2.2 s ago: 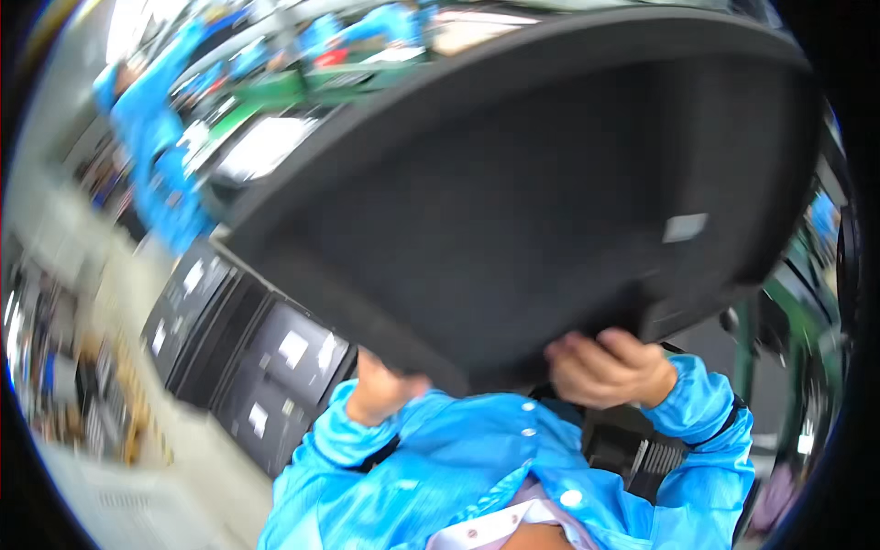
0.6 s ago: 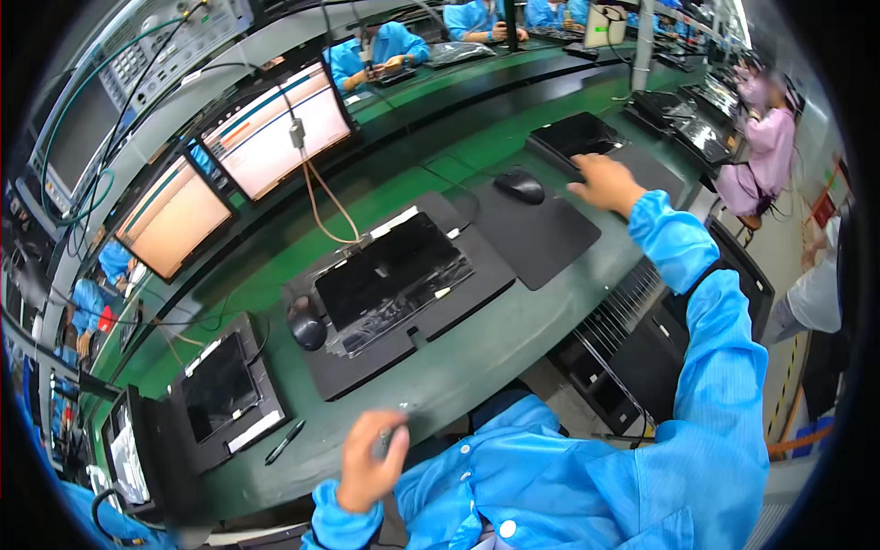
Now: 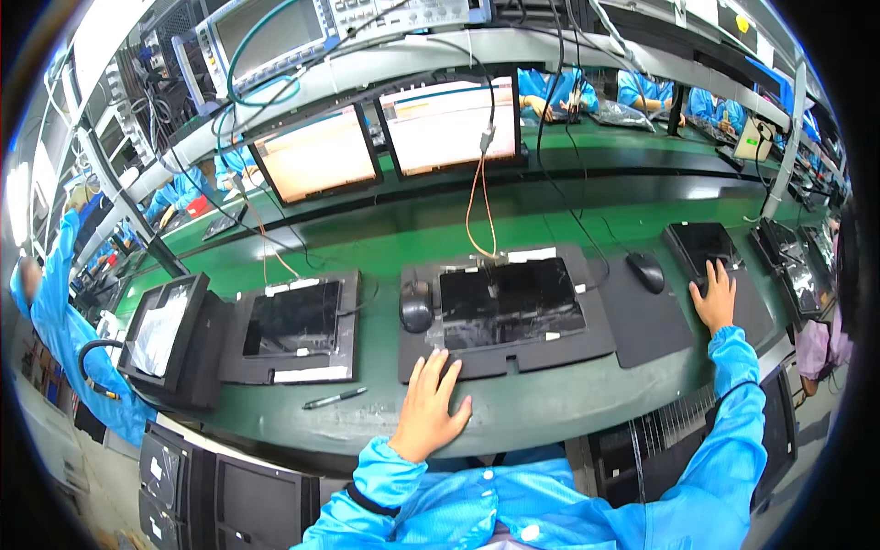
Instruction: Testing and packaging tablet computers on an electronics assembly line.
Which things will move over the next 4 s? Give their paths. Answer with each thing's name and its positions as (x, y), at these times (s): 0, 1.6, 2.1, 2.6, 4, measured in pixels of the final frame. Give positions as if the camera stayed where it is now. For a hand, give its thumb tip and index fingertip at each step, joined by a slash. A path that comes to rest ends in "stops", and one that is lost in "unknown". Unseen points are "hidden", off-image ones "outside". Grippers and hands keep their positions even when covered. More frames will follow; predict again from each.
left hand: (466, 401)/(459, 363) (515, 352)/(503, 321) (539, 398)/(521, 404) (543, 403)/(522, 408) (546, 406)/(531, 407)
right hand: (695, 285)/(707, 260) (564, 313)/(565, 292) (576, 317)/(574, 311) (573, 320)/(571, 316) (585, 321)/(581, 316)

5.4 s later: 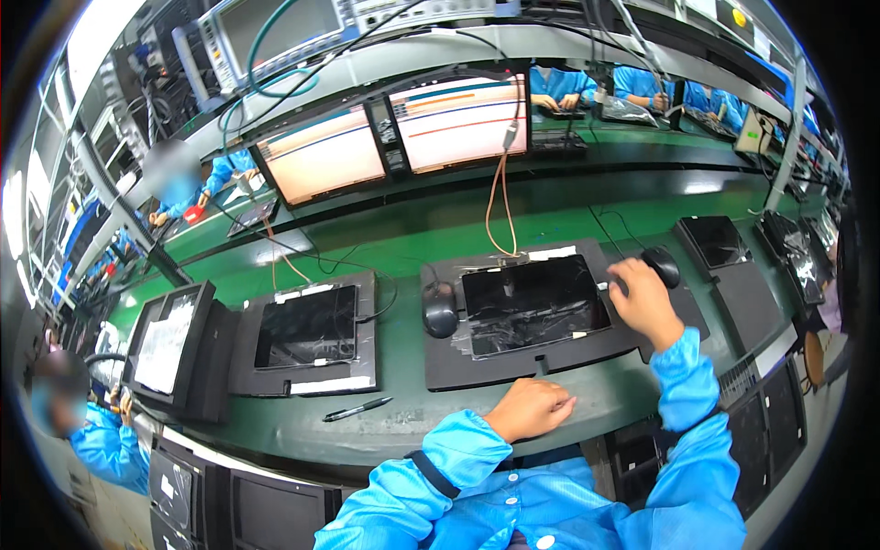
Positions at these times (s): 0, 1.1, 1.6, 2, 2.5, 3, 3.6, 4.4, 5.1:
black tablet with protective film: (535, 304) (457, 318) (137, 321) (152, 330) hidden hidden hidden hidden hidden
black USB cable with white plug: (605, 286) hidden hidden hidden hidden (616, 311) stops
left hand: (574, 403)/(554, 408) (474, 354)/(485, 333) (128, 334)/(128, 322) (135, 328)/(148, 317) (151, 283)/(164, 278) (511, 429)/(512, 422) (501, 420)/(503, 418) (500, 421)/(503, 419) (488, 423)/(490, 420)
right hand: (616, 288)/(613, 273) (621, 297)/(611, 254) (488, 376)/(474, 359) (476, 377)/(467, 362) (597, 318)/(593, 294) (661, 287)/(675, 259) (653, 280)/(654, 252) (648, 269)/(652, 247) (690, 248)/(707, 224)

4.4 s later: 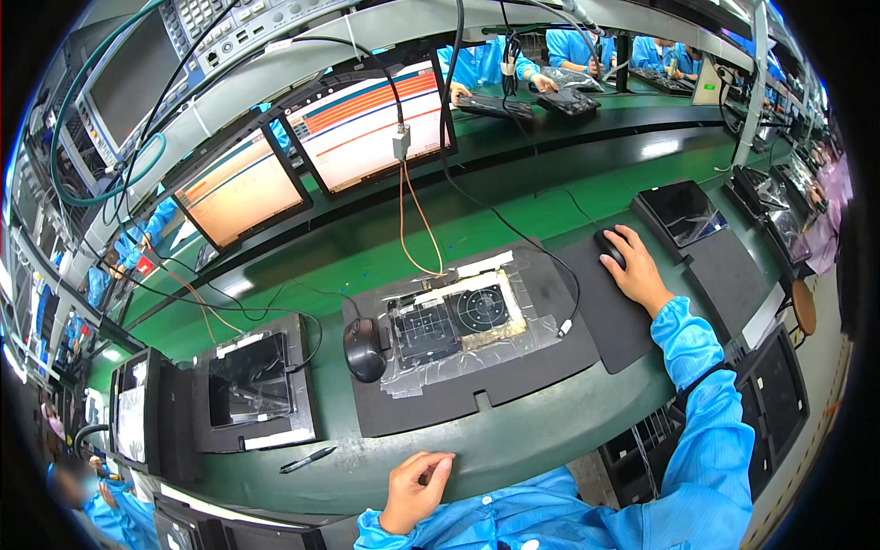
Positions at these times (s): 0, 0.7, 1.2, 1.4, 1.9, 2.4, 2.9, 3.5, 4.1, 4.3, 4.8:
black tablet with protective film: (682, 213) (682, 210) (683, 192) (626, 269) (325, 463) (306, 463) (315, 467) (470, 338) (466, 326) (463, 329) (470, 320)
black USB cable with white plug: (567, 326) (567, 326) (567, 326) (567, 326) (498, 386) (391, 457) (401, 468) (568, 306) hidden hidden hidden
left hand: (448, 461)/(451, 457) (438, 462)/(440, 457) (460, 471)/(456, 452) (537, 471)/(481, 405) (348, 494)/(355, 481) (299, 493)/(305, 471) (320, 495)/(319, 471) (510, 342)/(515, 336) (454, 400)/(420, 358) (457, 397)/(406, 339) (457, 381)/(414, 334)
right hand: (606, 260)/(608, 234) (654, 226)/(671, 197) (692, 211)/(693, 195) (655, 293)/(667, 263) (570, 331)/(554, 304) (401, 468)/(395, 453) (404, 472)/(410, 461) (569, 374)/(556, 310) (556, 358)/(537, 306) (549, 361)/(532, 303) (548, 352)/(539, 297)

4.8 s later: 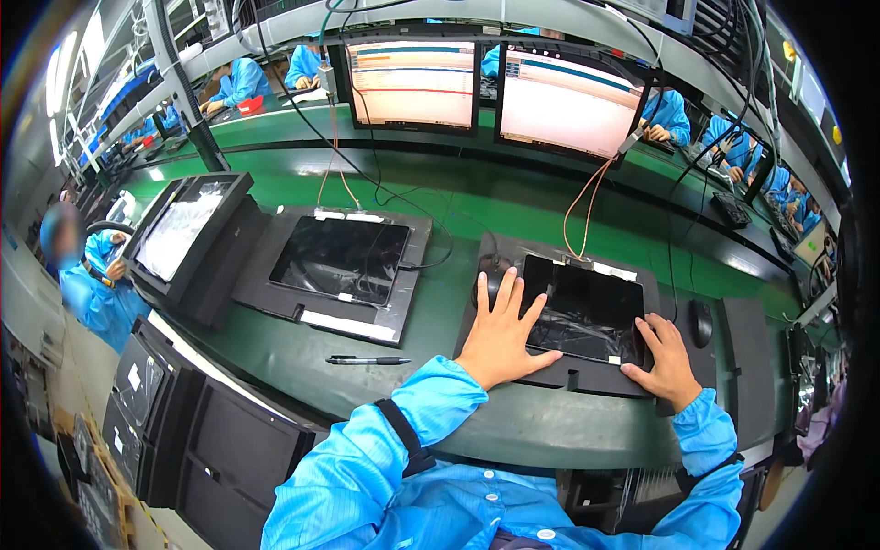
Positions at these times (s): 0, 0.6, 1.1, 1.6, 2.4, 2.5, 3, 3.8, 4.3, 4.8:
black tablet with protective film: (340, 258) (340, 258) (340, 258) (311, 271) (693, 543) (692, 541) (694, 541) (700, 540) (700, 540) hidden
black USB cable with dark plug: (411, 268) (411, 268) (410, 256) hidden hidden hidden (422, 292) stops
left hand: (557, 354)/(542, 294) (452, 332)/(427, 291) (319, 293)/(340, 297) (305, 313)/(325, 298) (574, 436)/(580, 424) (565, 428)/(569, 416) (510, 433)/(516, 419) (400, 384)/(397, 388) (400, 386)/(397, 389) (273, 350)/(262, 330)
right hand: (625, 370)/(641, 322) (476, 299)/(486, 274) (404, 274)/(415, 265) (399, 295)/(436, 212) (720, 532)/outside (715, 530)/(701, 549) (615, 406)/(619, 385) (475, 292)/(491, 259) (475, 293)/(492, 261) (458, 288)/(468, 253)

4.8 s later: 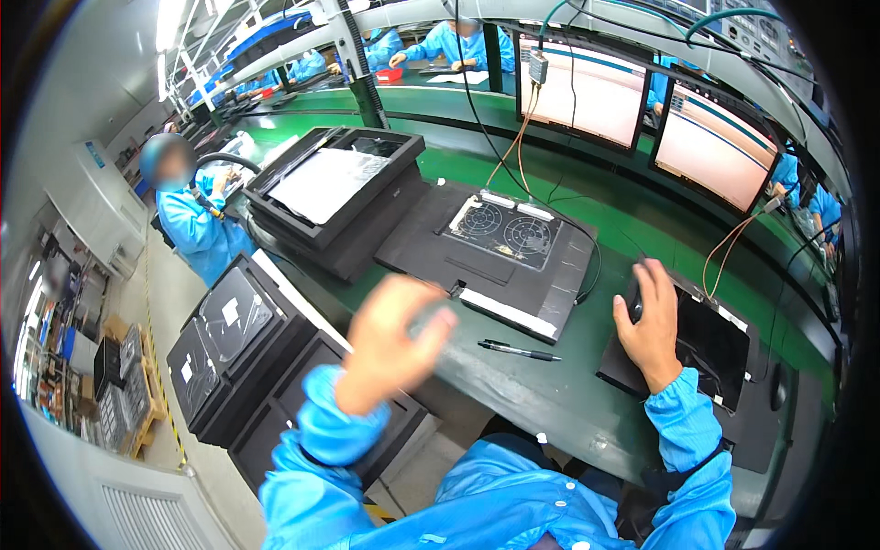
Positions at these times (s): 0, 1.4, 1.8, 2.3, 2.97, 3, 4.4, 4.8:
black tablet with protective film: (327, 183) (404, 329) (462, 386) (470, 381) (419, 345) (420, 345) (419, 346) (457, 320)
black USB cable with dark plug: (583, 296) (562, 315) (540, 366) (578, 369) (543, 380) (545, 381) (522, 368) (550, 339)
left hand: (443, 321)/(436, 298) (306, 340)/(320, 325) (355, 367)/(372, 355) (395, 454)/(394, 359) (396, 376)/(417, 370) (396, 376)/(418, 370) (418, 387)/(439, 364) (459, 346)/(482, 329)
right hand: (619, 300)/(636, 270) (571, 340)/(565, 316) (546, 387)/(542, 361) (566, 376)/(573, 374) (549, 397)/(534, 357) (545, 399)/(529, 356) (537, 371)/(531, 362) (539, 350)/(550, 329)

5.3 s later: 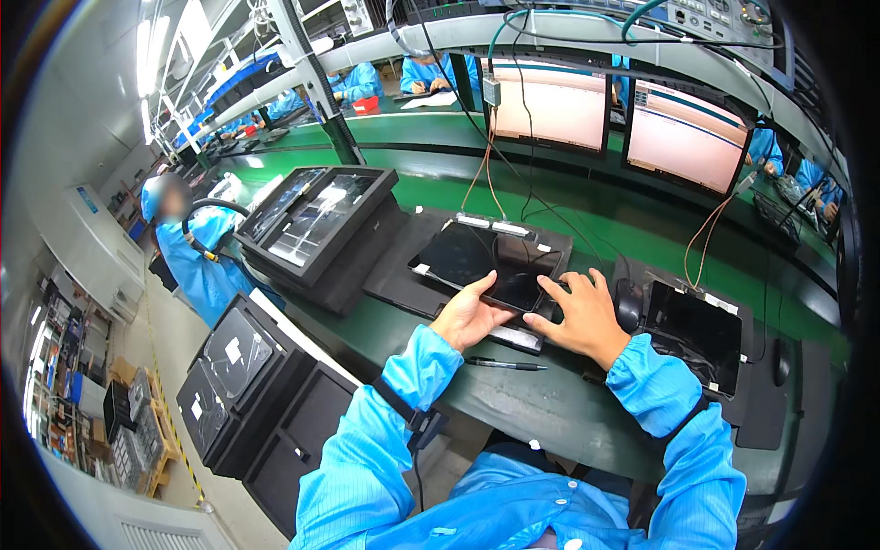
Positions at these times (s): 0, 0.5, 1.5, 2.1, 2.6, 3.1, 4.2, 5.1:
left hand: (496, 271)/(516, 280) (454, 303)/(426, 255) unknown

